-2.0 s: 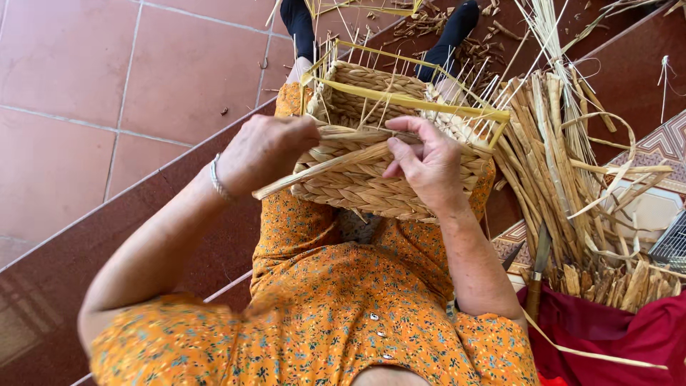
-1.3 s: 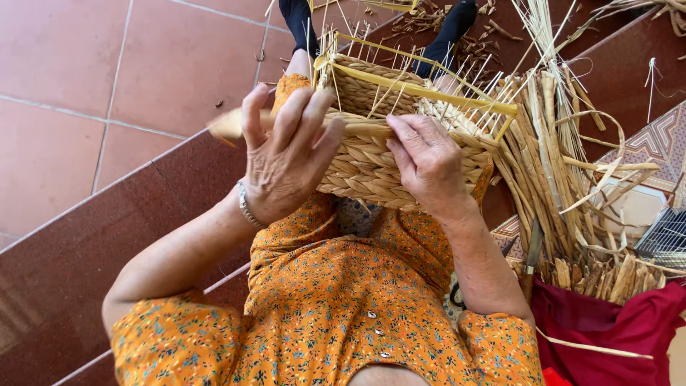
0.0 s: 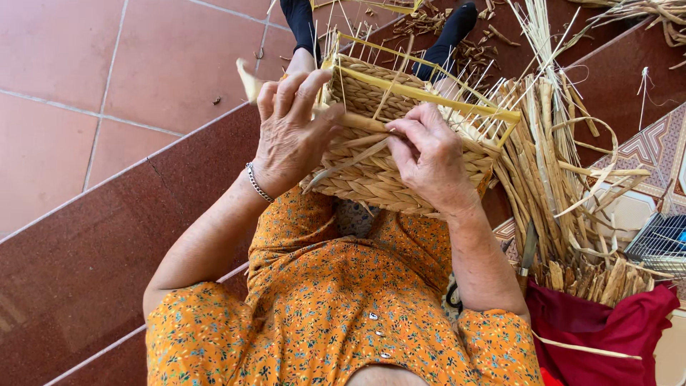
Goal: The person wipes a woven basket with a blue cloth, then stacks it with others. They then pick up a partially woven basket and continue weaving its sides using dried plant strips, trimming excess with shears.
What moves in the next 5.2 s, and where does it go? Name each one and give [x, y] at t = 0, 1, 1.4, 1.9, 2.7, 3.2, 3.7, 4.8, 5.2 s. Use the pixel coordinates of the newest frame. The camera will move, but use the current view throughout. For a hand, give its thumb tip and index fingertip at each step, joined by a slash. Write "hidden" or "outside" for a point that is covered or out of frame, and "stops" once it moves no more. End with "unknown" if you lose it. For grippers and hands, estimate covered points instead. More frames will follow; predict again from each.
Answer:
partially woven rectangular basket: [405, 137] [395, 141] [420, 139] [426, 152] [400, 137] [403, 136] [402, 136] [403, 131] [394, 132]
long dried plant strip: hidden [520, 164] [545, 161] [361, 193] [197, 107] [220, 107] [257, 150] [294, 215] [307, 194]
left hand: [336, 129]/[336, 111] [314, 115]/[307, 110] [334, 115]/[333, 103] [324, 169]/[341, 154] [376, 136]/[368, 124] [391, 143]/[380, 132] [344, 171]/[363, 147] [372, 149]/[363, 144] [333, 125]/[328, 98]
right hand: [390, 136]/[390, 132] [515, 155]/[521, 152] [547, 163]/[548, 163] [394, 232]/[403, 216] [394, 142]/[400, 140] [399, 128]/[402, 129] [382, 124]/[376, 121] [379, 121]/[382, 114] [370, 131]/[372, 124]

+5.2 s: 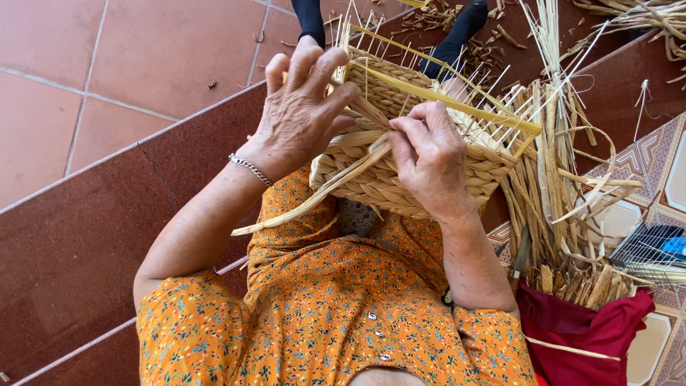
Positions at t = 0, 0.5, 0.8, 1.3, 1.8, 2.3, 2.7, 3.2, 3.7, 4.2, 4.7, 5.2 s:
partially woven rectangular basket: [418, 134] [417, 127] [419, 129] [418, 137] [421, 133] [423, 133] [416, 127] [410, 129] [401, 121] [407, 124] [404, 117] [411, 125]
long dried plant strip: [322, 193] [321, 190] [316, 183] [228, 166] [190, 91] [265, 72] [242, 81] [259, 61] [252, 62] [308, 13] [346, 5] [316, 175]
left hand: [353, 121]/[352, 93] [342, 131]/[332, 124] [340, 119]/[324, 106] [320, 146]/[328, 122] [363, 94]/[364, 81] [379, 137]/[377, 132] [340, 100]/[327, 77] [334, 125]/[323, 85] [334, 122]/[337, 95] [339, 103]/[329, 103] [348, 92]/[365, 76] [336, 87]/[343, 79]
right hand: [392, 131]/[395, 124] [395, 115]/[400, 118] [394, 107]/[418, 89] [386, 128]/[383, 112] [393, 123]/[393, 108] [379, 114]/[381, 104] [371, 104]/[382, 112] [374, 92]/[401, 73] [353, 111]/[356, 92] [370, 91]/[382, 73] [332, 106]/[351, 85] [372, 121]/[384, 105]

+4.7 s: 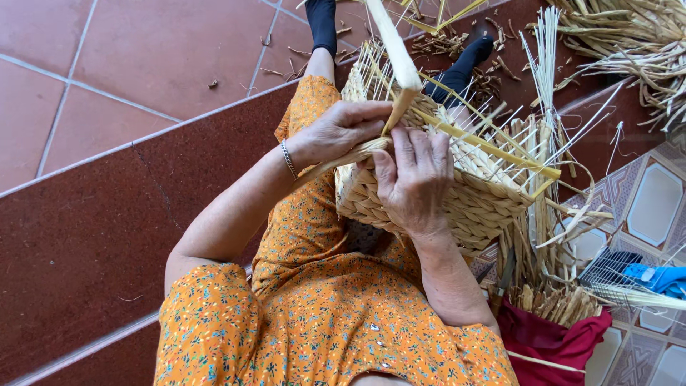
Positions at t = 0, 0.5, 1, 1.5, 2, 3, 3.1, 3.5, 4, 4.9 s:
partially woven rectangular basket: [439, 161] [441, 163] [440, 166] [434, 162] [430, 165] [429, 148] [429, 151] [410, 142] [393, 146] [386, 148]
long dried plant strip: [397, 51] [342, 204] [323, 214] [485, 148] [440, 137] [327, 97] [322, 103] [301, 110] [292, 102] [214, 122]
left hand: [383, 128]/[399, 114] [371, 122]/[378, 114] [381, 121]/[385, 123] [351, 101]/[355, 114] [356, 109]/[360, 102] [268, 96]/[307, 111] [272, 100]/[305, 117] [246, 90]/[291, 111] [251, 81]/[276, 97] [174, 104]/[223, 107]
right hand: [378, 148]/[395, 127] [417, 166]/[427, 151] [420, 169]/[439, 161] [408, 150]/[422, 143] [489, 197]/[496, 199] [532, 175]/[517, 158] [529, 176]/[515, 159] [521, 184]/[515, 163] [522, 192]/[514, 175] [499, 181]/[498, 186]

